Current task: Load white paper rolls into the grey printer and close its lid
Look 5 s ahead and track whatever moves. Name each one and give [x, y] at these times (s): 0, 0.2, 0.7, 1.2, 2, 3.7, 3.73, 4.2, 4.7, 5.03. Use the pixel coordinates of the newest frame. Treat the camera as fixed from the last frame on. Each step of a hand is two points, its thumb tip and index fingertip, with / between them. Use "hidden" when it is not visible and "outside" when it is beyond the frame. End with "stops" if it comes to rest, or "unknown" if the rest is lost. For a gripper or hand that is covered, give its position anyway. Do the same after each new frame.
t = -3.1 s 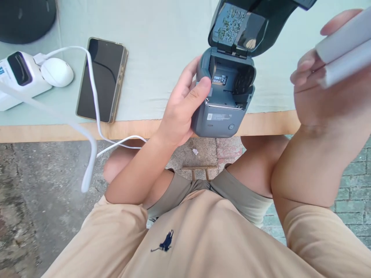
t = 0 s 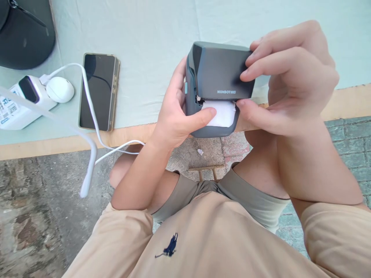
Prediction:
thin white paper roll with wide black core: [219, 112] [220, 114] [214, 123] [217, 120] [220, 88] [306, 39] [324, 26] [347, 31] stops
thick white paper roll with narrow core: [361, 26] [361, 26] [361, 26] [361, 26] [361, 26] [361, 26] [361, 26] [226, 77] [225, 86] [225, 87]
left hand: [219, 109]/[205, 57] [218, 116]/[204, 62] [208, 92]/[209, 65] [180, 66]/[210, 74] [200, 85]/[201, 58] [203, 85]/[206, 57] stops
right hand: [238, 110]/[242, 81] [240, 108]/[240, 86] [226, 108]/[226, 52] [229, 104]/[231, 52] [233, 76]/[234, 68] [285, 56]/outside [299, 49]/outside [228, 101]/[227, 52] [234, 93]/[226, 83] [231, 100]/[223, 87]

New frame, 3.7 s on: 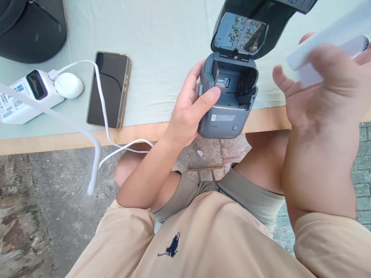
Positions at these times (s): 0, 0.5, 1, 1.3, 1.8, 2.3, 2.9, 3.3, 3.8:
thin white paper roll with wide black core: [329, 42] [352, 49] stops
thick white paper roll with narrow core: [363, 45] [243, 81] [238, 89] [238, 91] [241, 82] [230, 97] [232, 121] stops
left hand: [221, 88]/[223, 62] [220, 91]/[219, 62] [219, 88]/[221, 63] [221, 89]/[222, 62] [218, 94]/[220, 65] [233, 107]/[220, 63] [233, 117]/[215, 61] [231, 117]/[217, 63] [204, 73]/[223, 63]
right hand: [305, 60]/outside [242, 103]/[247, 60] [246, 97]/[240, 86] [242, 103]/[236, 90] [249, 91]/[246, 76] [238, 123]/[237, 111] [274, 83]/[269, 37] [240, 103]/[241, 60] [254, 95]/[242, 63]

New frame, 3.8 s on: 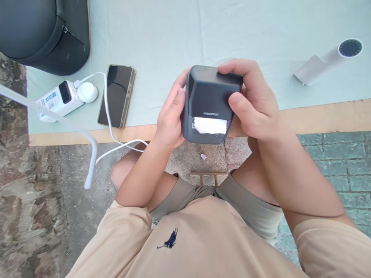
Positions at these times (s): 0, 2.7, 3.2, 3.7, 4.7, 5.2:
grey label printer: [211, 103] [205, 92] [211, 94] [206, 92] [211, 97] [209, 94]
thin white paper roll with wide black core: [332, 59] hidden hidden [224, 72] [218, 98] [216, 107]
thick white paper roll with narrow core: [210, 125] [252, 70] stops
left hand: [181, 82]/[201, 72] [193, 93]/[192, 66] [196, 92]/[196, 61] [196, 92]/[194, 62] [204, 115]/[197, 66] [203, 115]/[199, 72]

